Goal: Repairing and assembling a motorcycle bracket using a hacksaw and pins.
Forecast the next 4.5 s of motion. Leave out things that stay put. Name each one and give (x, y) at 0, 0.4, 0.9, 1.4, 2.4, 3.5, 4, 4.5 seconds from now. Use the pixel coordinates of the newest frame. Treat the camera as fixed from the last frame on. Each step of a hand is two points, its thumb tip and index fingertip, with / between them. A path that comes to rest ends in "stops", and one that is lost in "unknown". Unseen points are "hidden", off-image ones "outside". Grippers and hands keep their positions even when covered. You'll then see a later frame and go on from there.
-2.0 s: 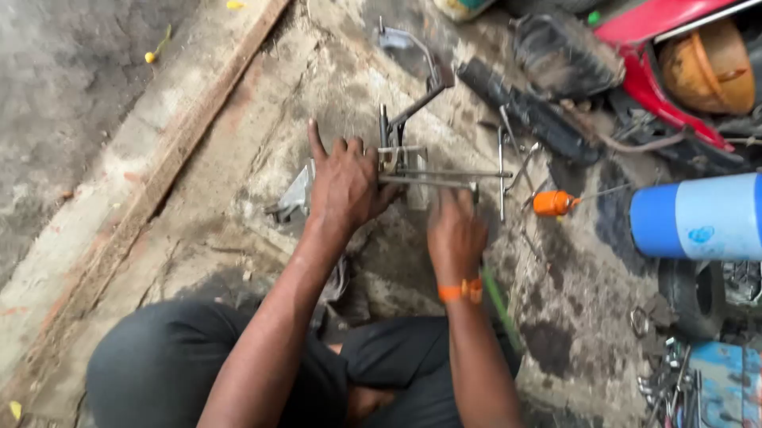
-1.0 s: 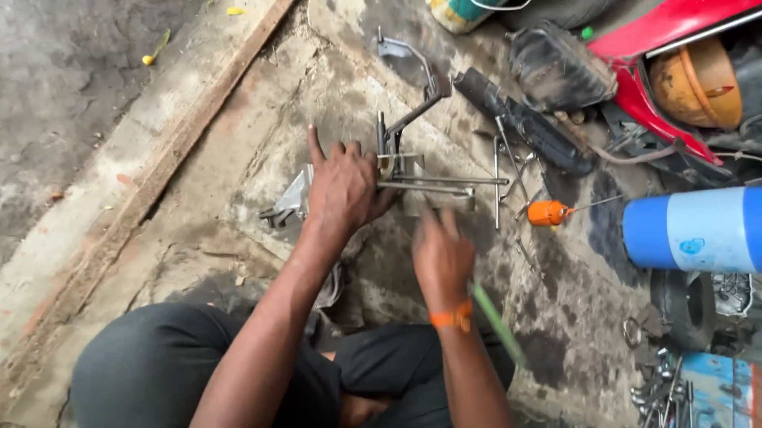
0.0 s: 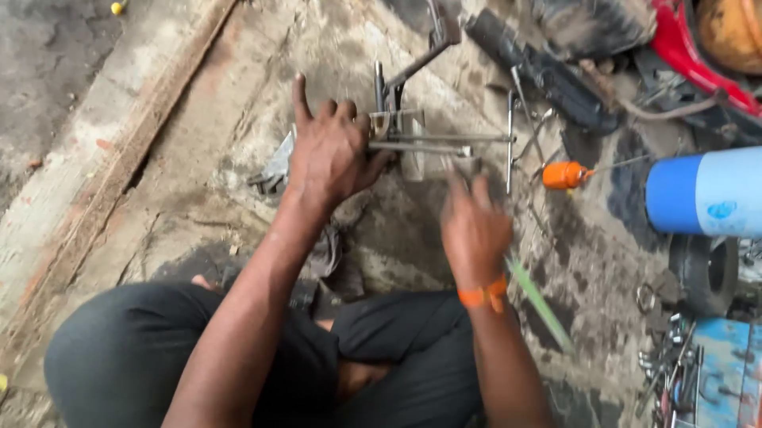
green and silver hacksaw blade: (512, 262) (502, 263) (504, 274) (503, 270) (505, 255) (518, 245) (507, 275) (517, 272)
right hand: (454, 191)/(451, 165) (444, 193)/(442, 167) (447, 201)/(443, 174) (446, 195)/(444, 171) (449, 187)/(443, 170) (455, 179)/(449, 162) (449, 203)/(444, 179) (454, 199)/(450, 181)

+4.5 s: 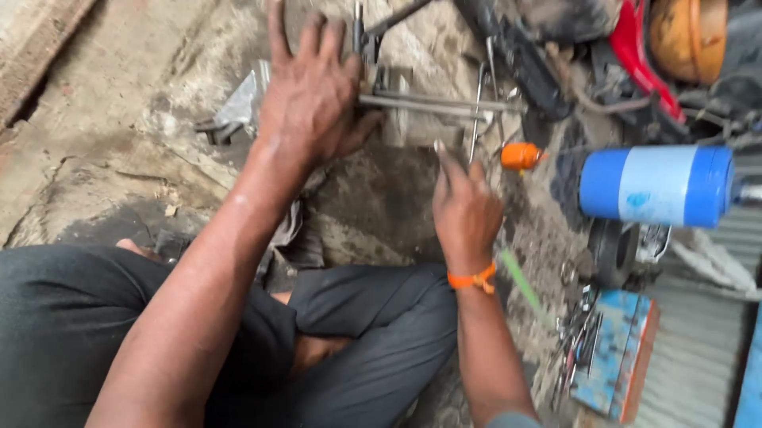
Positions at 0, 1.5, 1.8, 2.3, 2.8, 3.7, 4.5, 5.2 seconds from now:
grey metal motorcycle bracket with pedal and rods: (369, 95) (394, 74) (388, 84) (387, 98) (382, 98) (378, 95) (377, 97) (371, 95)
green and silver hacksaw blade: (504, 252) (523, 209) (529, 228) (484, 232) (486, 228) (514, 203) (510, 231) (497, 223)
left hand: (375, 113)/(341, 65) (357, 126)/(361, 48) (355, 118)/(346, 58) (368, 126)/(346, 74) (377, 128)/(357, 89) (371, 123)/(358, 85) (374, 126)/(355, 85) (372, 125)/(349, 82)
right hand: (445, 172)/(442, 152) (482, 179)/(472, 167) (482, 171)/(477, 156) (437, 150)/(436, 142) (447, 140)/(448, 131) (451, 135)/(449, 126) (461, 144)/(453, 140) (450, 143)/(448, 134)

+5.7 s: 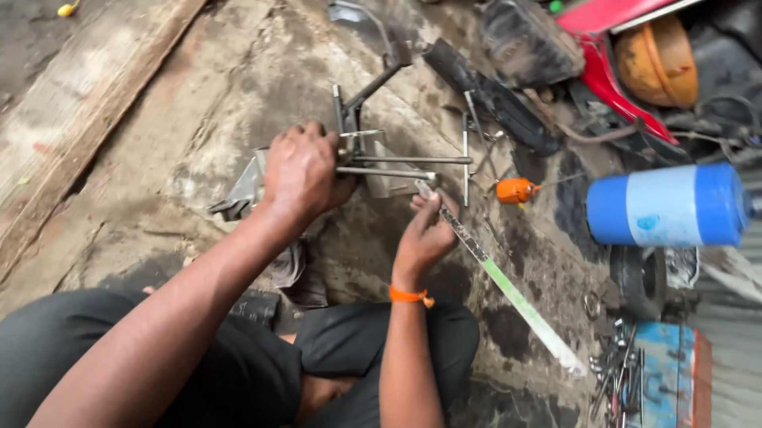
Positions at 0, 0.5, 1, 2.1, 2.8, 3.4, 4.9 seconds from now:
green and silver hacksaw blade: (498, 276) (497, 254) (512, 264) (519, 264) (513, 242) (513, 237) (506, 264)
right hand: (432, 193)/(431, 187) (426, 185)/(427, 178) (416, 185)/(425, 178) (414, 183)/(418, 179) (412, 176)/(414, 184) (409, 174)/(406, 185) (426, 188)/(428, 185)

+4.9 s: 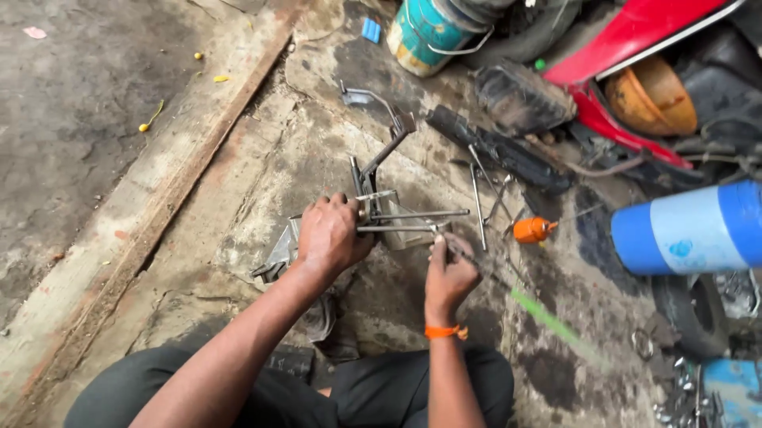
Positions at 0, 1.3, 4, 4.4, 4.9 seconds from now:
grey metal motorcycle bracket with pedal and rods: (369, 215) (362, 246) (348, 198) (352, 204) (352, 192)
green and silver hacksaw blade: (522, 300) (515, 266) hidden hidden hidden
left hand: (372, 232)/(352, 214) (357, 243)/(332, 161) (328, 237)/(300, 182) (333, 230)/(313, 186) outside
right hand: (438, 234)/(439, 230) (431, 241)/(433, 236) (345, 219)/(318, 177) (339, 216)/(338, 192) (342, 204)/(337, 180)

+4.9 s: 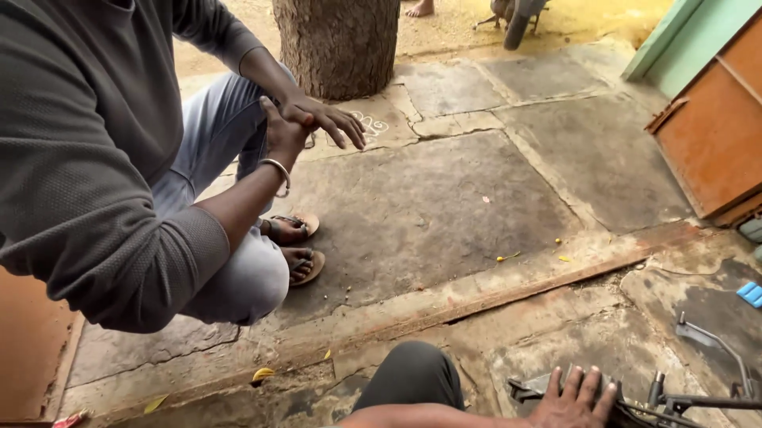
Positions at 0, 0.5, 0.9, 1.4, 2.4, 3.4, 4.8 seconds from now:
grey metal motorcycle bracket with pedal and rods: (633, 411) (620, 415) outside outside (627, 427) (632, 427) (635, 427)
left hand: (325, 159)/(347, 129) (550, 358)/(552, 323) outside/(590, 392) outside/(592, 386) outside/(595, 389) outside/(599, 383) outside/(599, 384)

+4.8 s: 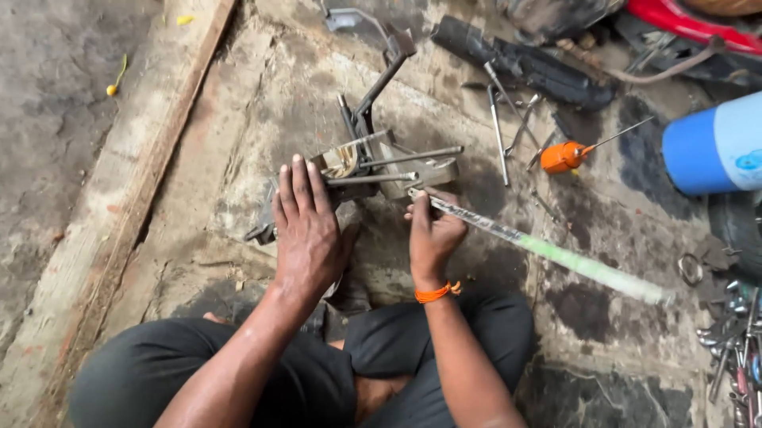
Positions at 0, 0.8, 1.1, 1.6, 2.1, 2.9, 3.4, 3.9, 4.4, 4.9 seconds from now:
grey metal motorcycle bracket with pedal and rods: (355, 172) (350, 170) (350, 169) (357, 167) (355, 168) (316, 157) (338, 137) (335, 131) (328, 128) (327, 131)
green and silver hacksaw blade: (536, 245) (515, 242) (504, 270) hidden hidden hidden (487, 192) (490, 176) (493, 159) (484, 177)
left hand: (358, 222)/(306, 165) (354, 229)/(307, 164) (351, 226)/(308, 164) (350, 211)/(308, 151) (332, 199)/(303, 171) (335, 195)/(275, 170) (374, 178)/(309, 119) (360, 166)/(335, 135) stops
right hand: (432, 194)/(433, 190) (411, 195)/(409, 194) (416, 217)/(415, 200) (534, 198)/(555, 170) (447, 158)/(452, 151) (420, 144)/(420, 145) (417, 108)/(417, 97) (413, 101)/(415, 84) (414, 106)/(412, 95) (397, 129)/(394, 119)

